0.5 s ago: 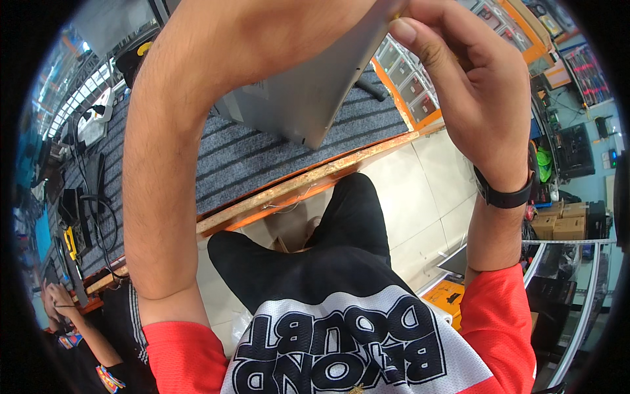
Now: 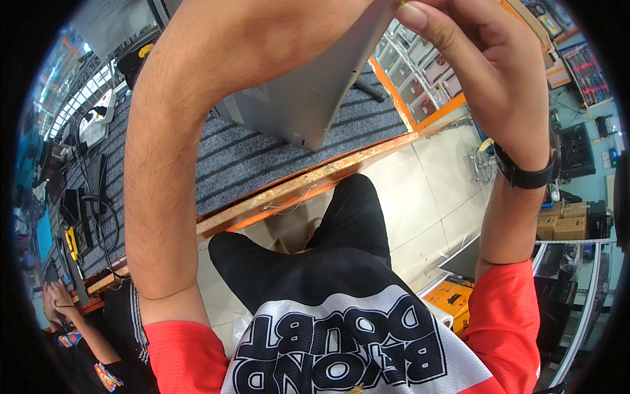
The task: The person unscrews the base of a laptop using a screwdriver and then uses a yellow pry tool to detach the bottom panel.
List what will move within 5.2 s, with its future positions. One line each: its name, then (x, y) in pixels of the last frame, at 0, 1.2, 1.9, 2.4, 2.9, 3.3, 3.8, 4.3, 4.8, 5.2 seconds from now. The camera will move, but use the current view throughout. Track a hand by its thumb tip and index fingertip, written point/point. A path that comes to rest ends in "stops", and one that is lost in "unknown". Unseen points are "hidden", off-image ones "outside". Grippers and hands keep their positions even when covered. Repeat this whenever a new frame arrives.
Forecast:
silver laptop: (300, 84) outside outside outside outside outside outside outside (325, 0) outside
yellow pry tool: (402, 2) (392, 15) (423, 24) (423, 32) (424, 39) (346, 78) (327, 122) (324, 134) (315, 152) (332, 103)
left hand: outside (369, 2)/outside (372, 11)/outside outside outside outside outside outside outside outside
right hand: (402, 5)/(405, 0) (401, 28)/(410, 18) (405, 32)/(414, 16) (413, 38)/(414, 20) (403, 39)/(404, 19) (369, 82)/(362, 67) (337, 123)/(339, 116) (332, 134)/(332, 129) (320, 155)/(322, 149) (340, 114)/(346, 104)

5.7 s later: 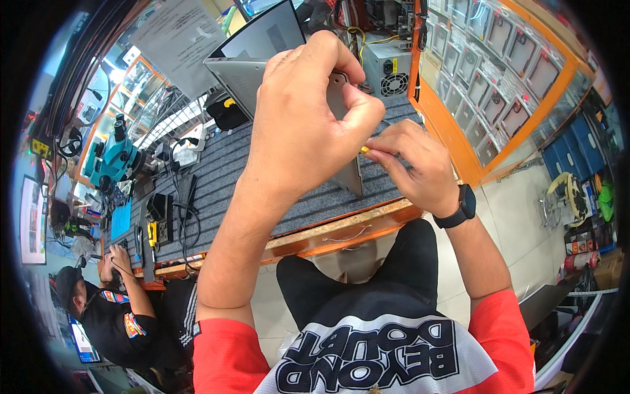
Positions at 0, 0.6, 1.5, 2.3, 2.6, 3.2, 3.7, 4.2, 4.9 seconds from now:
silver laptop: (290, 106) (283, 108) (278, 110) (272, 107) (271, 108) (261, 111) (265, 111) (264, 108) (260, 100)
yellow pry tool: (366, 150) (362, 125) (350, 70) (317, 63) (305, 60) (270, 60) (235, 65) (222, 51) (404, 147)
left hand: (342, 89)/(345, 78) (353, 97)/(351, 67) (361, 111)/(343, 61) (360, 110)/(315, 59) (368, 116)/(363, 72) (352, 101)/(341, 71) (365, 107)/(350, 74) (365, 107)/(353, 76) (360, 105)/(340, 78)
right hand: (371, 156)/(372, 145) (378, 107)/(374, 95) (384, 78)/(367, 57) (345, 56)/(338, 42) (330, 52)/(327, 42) (295, 49)/(291, 40) (258, 53)/(255, 42) (240, 37)/(238, 29) (397, 151)/(396, 145)

